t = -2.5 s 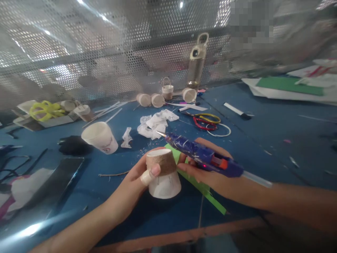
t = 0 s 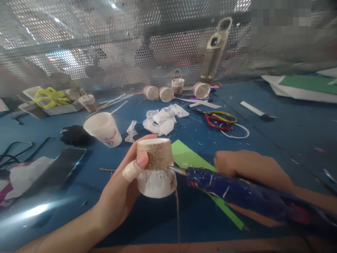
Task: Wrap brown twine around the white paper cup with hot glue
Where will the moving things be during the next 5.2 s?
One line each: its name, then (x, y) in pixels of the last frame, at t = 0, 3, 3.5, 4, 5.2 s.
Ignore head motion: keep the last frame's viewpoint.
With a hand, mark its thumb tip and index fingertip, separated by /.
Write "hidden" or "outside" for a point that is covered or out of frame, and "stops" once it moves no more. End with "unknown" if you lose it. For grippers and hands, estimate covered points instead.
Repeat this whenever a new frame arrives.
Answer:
twine-wrapped white paper cup: (156, 169) (155, 169) (161, 168) (163, 166) (167, 170)
blue hot glue gun: (253, 198) (249, 203) (249, 183) (245, 163) (237, 153)
brown twine strand: (177, 207) (168, 212) (180, 209) (209, 219) (210, 211)
left hand: (145, 149)/(156, 138) (143, 146)/(158, 140) (155, 150)/(160, 141) (164, 150)/(163, 143) (166, 152)/(165, 145)
right hand: (220, 181)/(239, 192) (212, 185)/(234, 187) (212, 209)/(218, 200) (218, 214)/(226, 197) (195, 166)/(206, 160)

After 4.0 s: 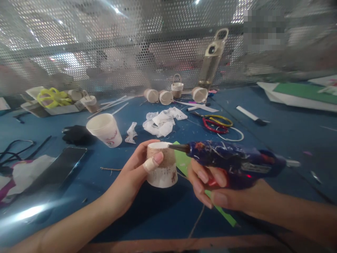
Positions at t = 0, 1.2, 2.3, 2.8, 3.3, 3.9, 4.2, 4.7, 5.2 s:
twine-wrapped white paper cup: (162, 165) (165, 168) (171, 172) (172, 173) (175, 173) (174, 174) (173, 177) (171, 173) (165, 171)
blue hot glue gun: (234, 162) (228, 154) (221, 150) (220, 152) (221, 152) (220, 152) (219, 157) (218, 158) (226, 165)
brown twine strand: (202, 211) (203, 205) (206, 204) (208, 205) (207, 205) (218, 210) (219, 212) stops
left hand: (163, 149)/(162, 143) (164, 151)/(164, 145) (165, 152)/(170, 149) (165, 153)/(171, 147) (167, 157)/(172, 147) (166, 155)/(169, 146) (173, 160)/(171, 151) (163, 153)/(169, 150) (162, 152)/(163, 147)
right hand: (209, 205)/(218, 193) (191, 164)/(201, 160) (191, 163)/(197, 168) (191, 164)/(203, 169) (189, 165)/(204, 167) (189, 164)/(203, 166) (186, 168)/(203, 171) (184, 174)/(198, 165) (191, 183)/(205, 174)

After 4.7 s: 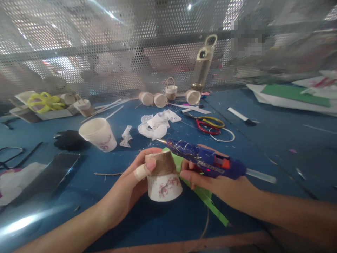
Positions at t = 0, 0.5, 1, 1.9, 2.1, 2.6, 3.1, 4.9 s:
twine-wrapped white paper cup: (163, 176) (158, 175) (149, 174) (145, 170) (145, 169) (145, 168) (144, 170) (147, 170)
blue hot glue gun: (207, 160) (215, 166) (223, 182) (225, 190) (225, 192) (222, 193) (224, 194) (227, 170)
brown twine strand: (208, 212) (206, 214) (194, 202) (193, 203) (194, 203) (196, 204) (193, 204) (191, 198)
left hand: (155, 156)/(162, 153) (153, 156)/(156, 150) (138, 150)/(152, 145) (137, 151)/(146, 144) (141, 151)/(145, 143) (141, 153)/(144, 142) (136, 151)/(148, 144) (138, 149)/(151, 147)
right hand: (175, 177)/(190, 167) (182, 185)/(196, 176) (191, 189)/(196, 188) unknown

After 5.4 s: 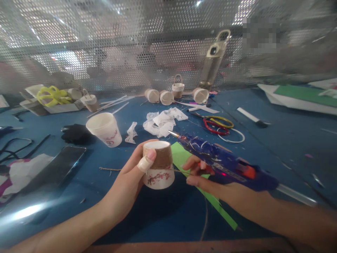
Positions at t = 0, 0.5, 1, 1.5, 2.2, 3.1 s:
twine-wrapped white paper cup: (158, 165) (162, 168) (166, 170) (168, 171) stops
blue hot glue gun: (225, 162) (221, 151) (217, 149) (215, 149) (220, 157) (220, 160)
brown twine strand: (205, 202) (198, 202) (198, 203) (197, 203) (202, 207) (201, 205)
left hand: (154, 146)/(161, 144) (158, 147)/(165, 146) (159, 148)/(167, 146) (160, 149)/(170, 146) (163, 153)/(174, 149) (164, 153)/(169, 147)
right hand: (184, 180)/(188, 169) (186, 163)/(200, 168) (187, 163)/(192, 168) (188, 163)/(193, 164) (185, 166)/(194, 162) (186, 170)/(195, 166)

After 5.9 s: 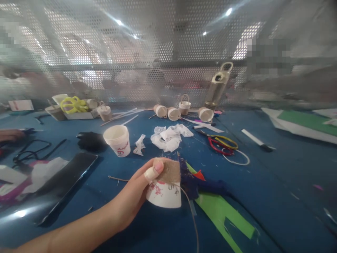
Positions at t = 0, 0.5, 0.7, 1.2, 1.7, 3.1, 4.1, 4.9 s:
blue hot glue gun: (191, 183) (191, 183) (191, 183) (188, 182) (191, 183) (236, 202) (234, 210) (232, 212)
brown twine strand: (192, 211) (189, 209) (188, 209) (187, 213) (189, 216) (180, 215) (190, 216) (196, 220)
left hand: (164, 158)/(173, 165) (164, 157)/(172, 163) (163, 156)/(172, 163) (161, 156)/(172, 163) (164, 157)/(174, 164) (157, 155)/(168, 157) (160, 156)/(165, 157) (160, 158)/(162, 155)

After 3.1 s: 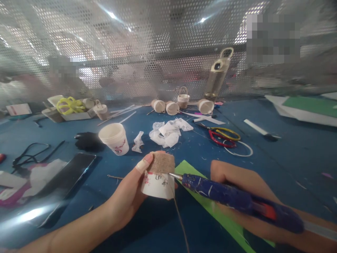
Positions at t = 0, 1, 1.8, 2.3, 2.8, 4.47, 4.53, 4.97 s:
blue hot glue gun: (237, 199) (235, 207) (233, 209) (234, 210) (236, 211) hidden hidden (237, 212)
brown twine strand: (179, 213) (189, 215) (196, 218) (197, 218) (193, 218) (183, 218) (182, 218) (173, 218)

